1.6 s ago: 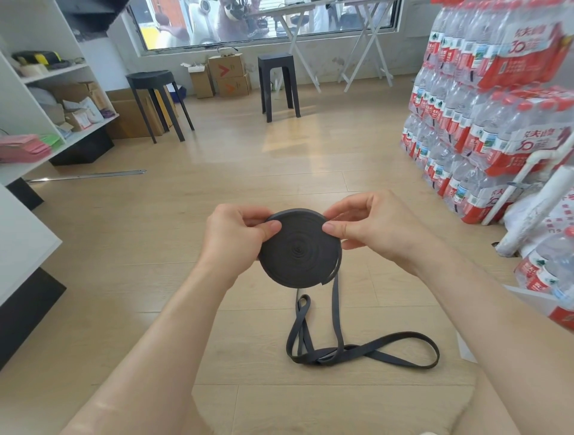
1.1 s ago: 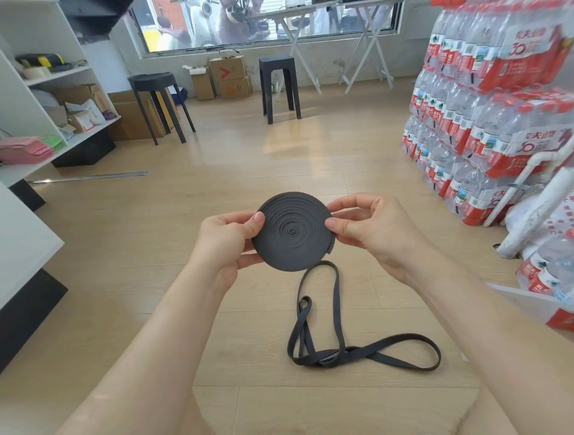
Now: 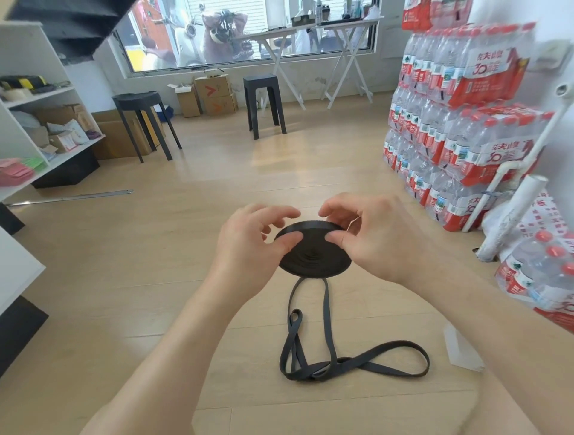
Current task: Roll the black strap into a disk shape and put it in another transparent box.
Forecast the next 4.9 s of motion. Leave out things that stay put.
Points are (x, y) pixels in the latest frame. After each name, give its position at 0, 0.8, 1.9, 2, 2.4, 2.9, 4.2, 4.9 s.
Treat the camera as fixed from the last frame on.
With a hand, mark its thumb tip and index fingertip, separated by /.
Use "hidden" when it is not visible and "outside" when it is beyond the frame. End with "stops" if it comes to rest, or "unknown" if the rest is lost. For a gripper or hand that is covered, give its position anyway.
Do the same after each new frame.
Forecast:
black strap coiled into a large disk: (313, 249) (526, 331) (501, 375) (497, 377) (479, 355) (477, 373) (479, 379) (481, 370)
left hand: (295, 230)/(301, 212) (521, 296)/(528, 303) (483, 389)/(480, 368) (487, 397)/(489, 365) (488, 360)/(486, 355) (488, 370)/(470, 334) (506, 391)/(467, 363) (502, 380)/(465, 368)
right hand: (327, 236)/(317, 218) (553, 308)/(542, 286) (529, 365)/(533, 360) (521, 369)/(526, 365) (516, 346)/(507, 349) (498, 363)/(497, 356) (486, 359)/(480, 357) (498, 371)/(500, 353)

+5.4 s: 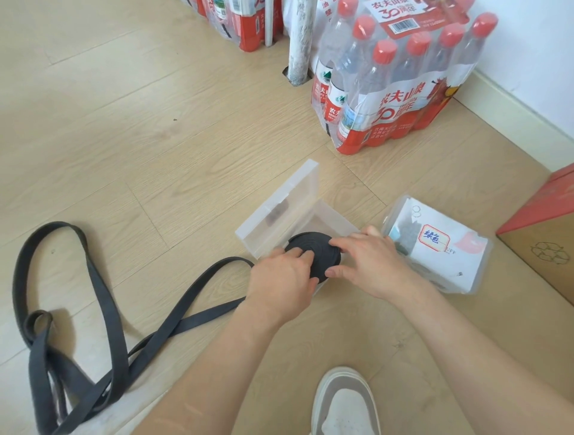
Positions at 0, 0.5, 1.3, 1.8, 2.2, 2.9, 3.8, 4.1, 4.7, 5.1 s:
black strap coiled into a large disk: (312, 257) (312, 260) (302, 272) stops
long black strap loop: (119, 352) (119, 352) (109, 367) outside hidden hidden hidden hidden hidden hidden
left hand: (320, 271)/(308, 258) (288, 268)/(299, 255) (107, 407)/(106, 371) outside unknown
right hand: (319, 265)/(325, 233) (323, 269)/(320, 233) (176, 358)/(149, 332) (74, 385)/(58, 394) unknown

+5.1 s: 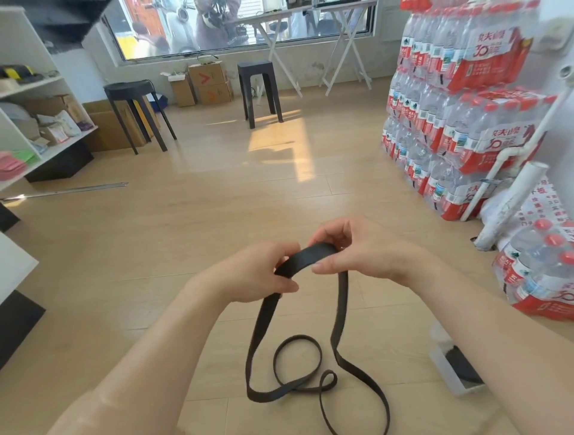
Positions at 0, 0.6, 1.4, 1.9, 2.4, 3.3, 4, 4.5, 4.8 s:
long black strap loop: (305, 345) (301, 335) (319, 330) (314, 330) (319, 330) (318, 330) (304, 342) (305, 345) (303, 340)
left hand: (297, 284)/(298, 272) (293, 259)/(306, 236) (297, 228)/(298, 224) (292, 225)/(295, 232) (305, 231)/(309, 237) (296, 233)/(304, 230) (285, 256)/(295, 258) (295, 269)/(294, 258) (294, 264)/(301, 247)
right hand: (309, 272)/(307, 259) (290, 278)/(285, 270) (293, 248)/(282, 250) (293, 245)/(281, 253) (301, 243)/(287, 246) (304, 244)/(303, 248) (296, 260)/(293, 268) (295, 263)/(297, 261) (292, 259)/(290, 253)

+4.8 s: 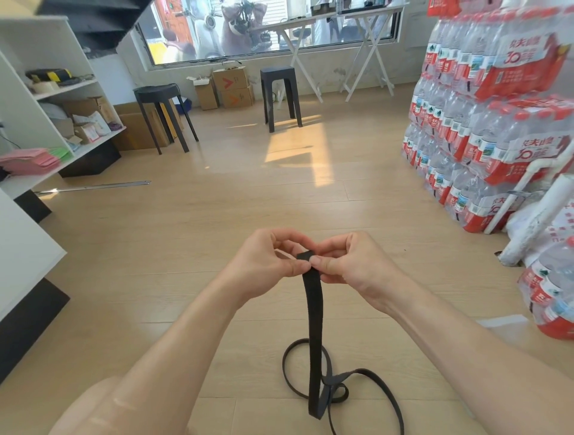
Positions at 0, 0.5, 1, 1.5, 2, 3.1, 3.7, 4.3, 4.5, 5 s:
long black strap loop: (315, 345) (322, 349) (324, 350) (313, 342) (320, 345) (320, 356) (321, 359) (332, 359) (333, 357) (329, 353)
left hand: (309, 268)/(317, 252) (307, 283)/(314, 265) (309, 273)/(313, 252) (305, 255)/(307, 248) (313, 269)/(322, 244) (307, 298)/(313, 270) (312, 301)/(319, 271) (309, 294)/(318, 277) (306, 290)/(309, 286) (320, 295)/(325, 270)
right hand: (307, 263)/(305, 257) (304, 267)/(301, 253) (306, 262)/(302, 257) (306, 254)/(307, 252) (308, 261)/(321, 242) (301, 283)/(302, 261) (310, 286)/(314, 255) (303, 283)/(294, 292) (298, 269)/(291, 295) (315, 274)/(305, 254)

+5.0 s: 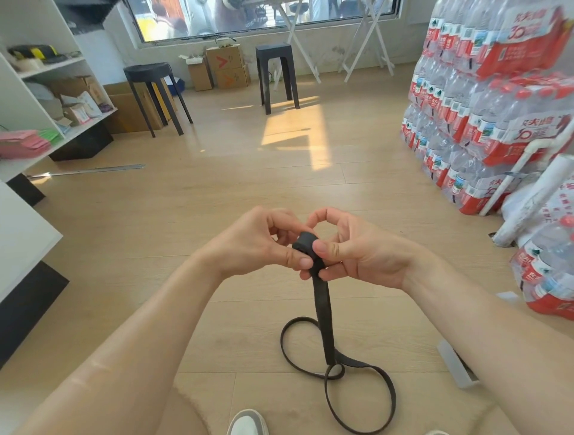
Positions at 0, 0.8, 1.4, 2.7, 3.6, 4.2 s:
long black strap loop: (326, 323) (328, 324) (332, 321) (343, 318) (322, 316) (333, 318)
left hand: (317, 268)/(322, 245) (319, 246)/(317, 238) (308, 252)/(311, 236) (306, 247)/(320, 228) (323, 239)/(322, 224) (304, 252)/(314, 234)
right hand: (312, 247)/(303, 230) (305, 228)/(292, 233) (298, 225)/(303, 258) (305, 246)/(306, 253) (317, 224)/(317, 209) (304, 225)/(300, 261)

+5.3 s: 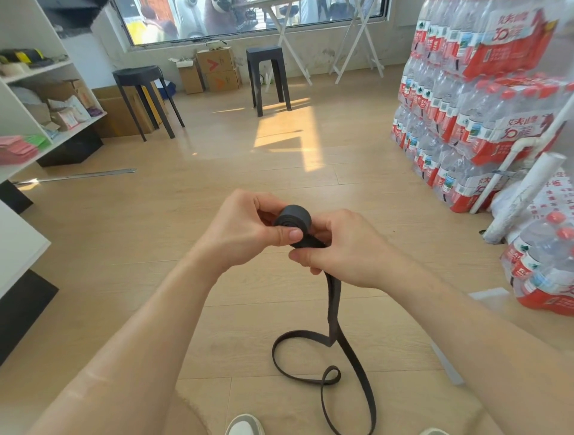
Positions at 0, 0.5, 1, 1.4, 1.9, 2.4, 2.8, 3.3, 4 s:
long black strap loop: (333, 314) (326, 315) (329, 309) (340, 307) (317, 305) (324, 296) (320, 294) (299, 295) (314, 290)
left hand: (299, 236)/(300, 221) (298, 249)/(301, 231) (305, 212)/(316, 211) (300, 233)/(306, 208) (307, 237)/(309, 201) (314, 231)/(306, 199) (309, 238)/(322, 201) (297, 242)/(303, 216) (308, 236)/(296, 219)
right hand: (291, 253)/(288, 246) (298, 207)/(295, 223) (304, 222)/(330, 203) (294, 243)/(323, 207) (299, 225)/(309, 206) (292, 233)/(298, 211) (322, 245)/(301, 198) (315, 244)/(309, 222) (319, 223)/(322, 211)

